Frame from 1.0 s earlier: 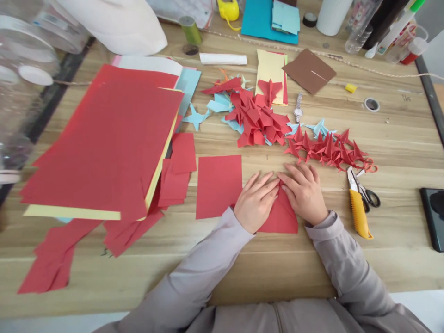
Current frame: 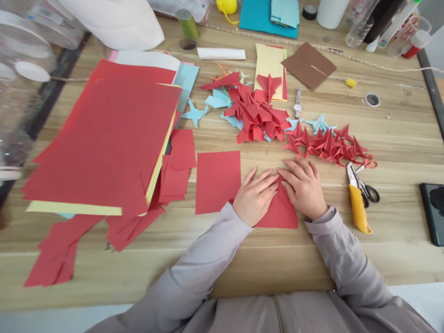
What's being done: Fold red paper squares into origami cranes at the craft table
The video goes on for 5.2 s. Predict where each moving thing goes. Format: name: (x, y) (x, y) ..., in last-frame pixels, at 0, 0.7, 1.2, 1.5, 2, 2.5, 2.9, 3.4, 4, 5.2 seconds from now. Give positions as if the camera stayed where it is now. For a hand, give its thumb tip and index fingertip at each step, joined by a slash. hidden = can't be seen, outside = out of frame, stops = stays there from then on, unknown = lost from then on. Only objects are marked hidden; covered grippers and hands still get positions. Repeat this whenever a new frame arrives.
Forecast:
red folded origami paper: (280, 207) (280, 207) (280, 207) (280, 207) (280, 207) (280, 207) (280, 203) stops
left hand: (275, 191)/(282, 186) (276, 191)/(283, 186) (276, 191)/(284, 186) (276, 191)/(283, 188) (275, 191)/(282, 189) (277, 190)/(282, 186) (277, 188)/(282, 183) (272, 195)/(276, 192) (259, 222)/(259, 222) (275, 191)/(280, 188)

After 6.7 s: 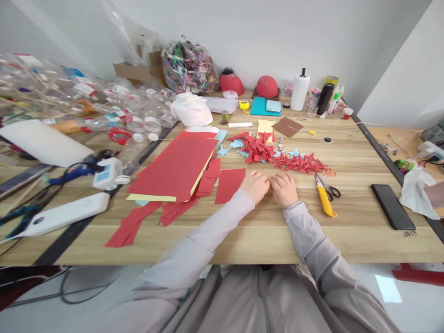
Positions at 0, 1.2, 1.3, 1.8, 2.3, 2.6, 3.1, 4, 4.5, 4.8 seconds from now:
red folded origami paper: (270, 184) (268, 184) (266, 184) (261, 162) (262, 159) (253, 157) (252, 170) (275, 208) stops
left hand: (265, 183)/(264, 187) (264, 185)/(266, 186) (259, 182)/(261, 184) (246, 172)/(246, 173) (270, 177)/(268, 187) (263, 173)/(263, 184) (270, 180)/(269, 181) (274, 186)/(272, 188) (271, 182)/(269, 184) (271, 182)/(269, 185)
right hand: (272, 184)/(268, 183) (272, 186)/(270, 188) (275, 185)/(273, 187) (278, 177)/(278, 179) (267, 185)/(269, 188) (265, 188)/(269, 189) (275, 178)/(278, 180) (273, 184)/(275, 184) (269, 186)/(270, 190) (269, 186)/(270, 188)

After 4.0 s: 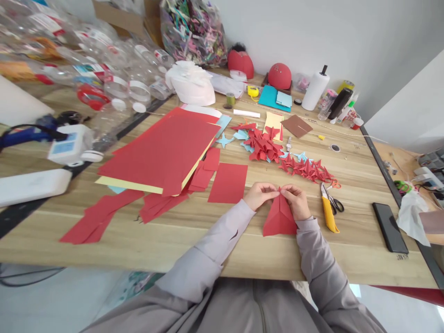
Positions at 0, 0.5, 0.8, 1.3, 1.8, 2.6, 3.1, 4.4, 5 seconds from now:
red folded origami paper: (280, 217) (276, 218) (275, 217) (274, 216) (269, 205) (271, 213) stops
left hand: (283, 194)/(278, 194) (279, 188)/(275, 190) (279, 188)/(275, 190) (278, 188)/(274, 189) (267, 176)/(262, 178) (275, 184)/(270, 190) (275, 184)/(272, 186) (274, 178)/(272, 186) (275, 180)/(270, 188)
right hand: (281, 191)/(282, 190) (276, 192)/(276, 196) (275, 192)/(275, 193) (275, 193)/(278, 195) (275, 195)/(278, 197) (273, 194)/(274, 196) (273, 195)/(275, 196) (270, 198)/(272, 200) (270, 198)/(275, 201)

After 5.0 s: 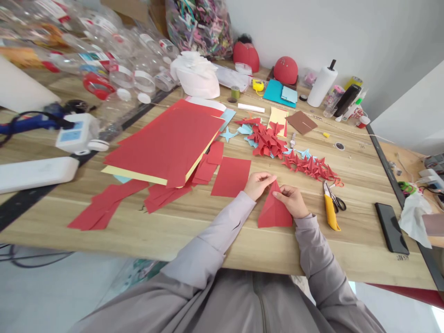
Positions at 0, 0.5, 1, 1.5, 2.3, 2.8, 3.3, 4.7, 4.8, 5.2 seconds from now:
red folded origami paper: (274, 209) (275, 209) (274, 211) (271, 214) (270, 220) (279, 194) (278, 187) stops
left hand: (278, 176)/(273, 184) (276, 172)/(274, 182) (279, 178)/(273, 187) (284, 188)/(280, 190) (286, 194)/(280, 196) (278, 185)/(274, 187) (269, 190)/(272, 193) stops
right hand: (273, 193)/(277, 197) (273, 194)/(277, 198) (272, 194)/(276, 198) (281, 185)/(282, 188) (280, 188)/(282, 193) (285, 185)/(286, 182) (286, 193)/(279, 193) (284, 187)/(285, 195) stops

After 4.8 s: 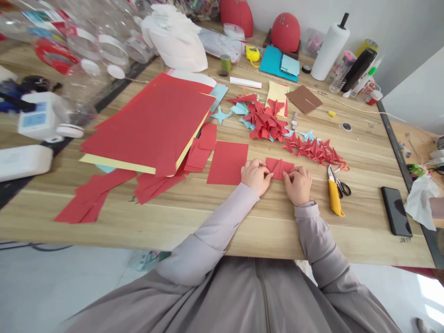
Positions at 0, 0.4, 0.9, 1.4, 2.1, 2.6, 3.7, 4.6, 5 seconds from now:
left hand: (272, 174)/(270, 177) (272, 174)/(269, 177) (272, 174)/(269, 178) (272, 175)/(269, 178) (271, 176)/(279, 167) (273, 175)/(282, 166) (279, 198)/(282, 176) (274, 191)/(278, 179) (268, 184)/(273, 181)
right hand: (285, 173)/(286, 181) (284, 174)/(286, 181) (284, 174)/(287, 182) (284, 174)/(286, 182) (284, 174)/(282, 168) (281, 176)/(282, 167) (281, 182)/(278, 180) (284, 184)/(279, 181) (290, 185)/(280, 182)

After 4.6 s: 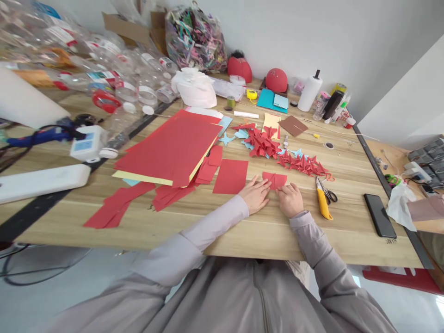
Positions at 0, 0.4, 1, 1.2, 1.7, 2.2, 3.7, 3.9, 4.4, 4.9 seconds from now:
left hand: (270, 200)/(273, 190) (265, 193)/(269, 191) (261, 188)/(267, 188) (268, 187)/(271, 185) (271, 185)/(272, 186) (271, 184)/(271, 186) (269, 184)/(272, 185) (271, 185)/(273, 187) (269, 185)/(273, 188) (265, 176)/(267, 180)
right hand: (279, 193)/(274, 192) (284, 194)/(275, 192) (284, 194)/(275, 193) (284, 194)/(276, 190) (275, 185)/(273, 186) (275, 187)/(270, 186) (276, 185)/(271, 185) (275, 187)/(270, 186) (273, 188)/(270, 188) (283, 183)/(279, 182)

